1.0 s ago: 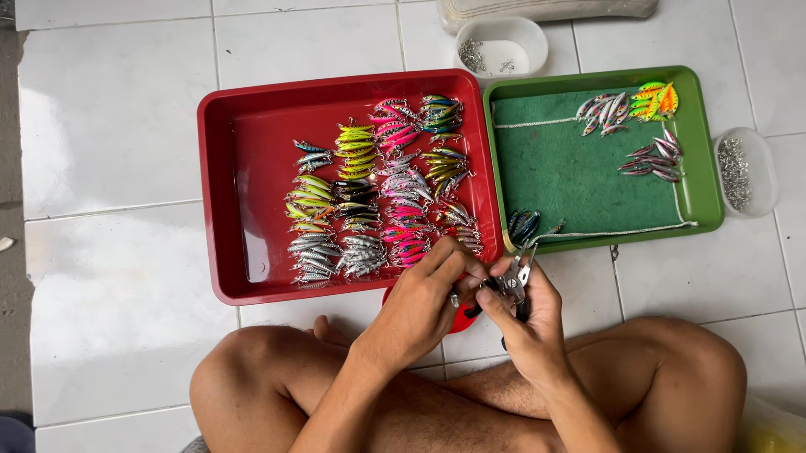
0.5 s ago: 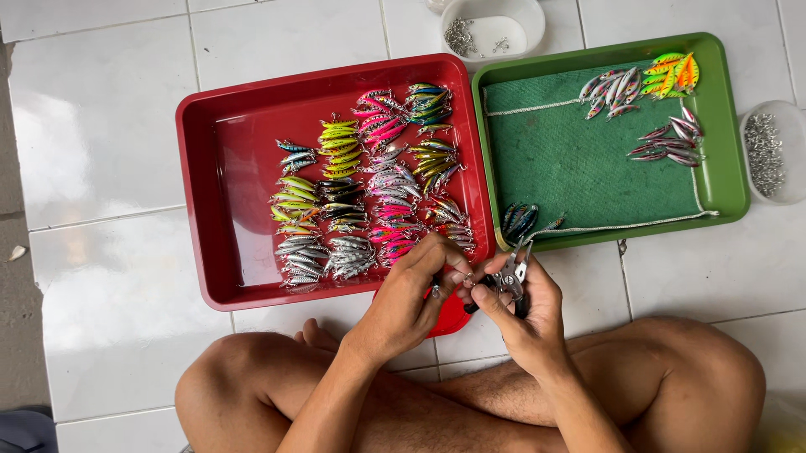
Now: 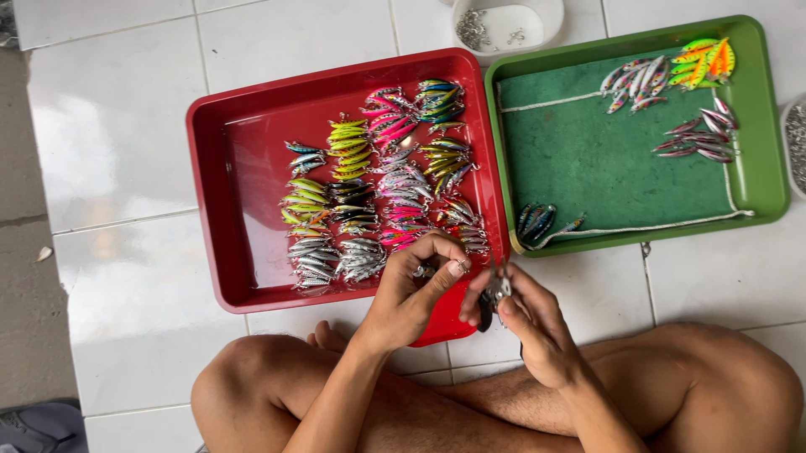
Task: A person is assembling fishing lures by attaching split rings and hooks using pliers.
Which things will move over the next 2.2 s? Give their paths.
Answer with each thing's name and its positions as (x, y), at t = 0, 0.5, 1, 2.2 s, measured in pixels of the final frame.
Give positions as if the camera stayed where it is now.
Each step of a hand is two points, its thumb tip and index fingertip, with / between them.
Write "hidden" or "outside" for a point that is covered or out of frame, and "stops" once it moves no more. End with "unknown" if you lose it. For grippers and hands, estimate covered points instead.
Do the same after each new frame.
metal pliers with black handles: (497, 292) (468, 303) (482, 316) (507, 277)
left hand: (462, 262)/(466, 266) (457, 258)/(461, 264) (463, 261)/(467, 265) (442, 256)/(444, 258)
right hand: (499, 300)/(475, 290) (478, 299)/(452, 310) (488, 294)/(462, 324) (514, 259)/(486, 268)

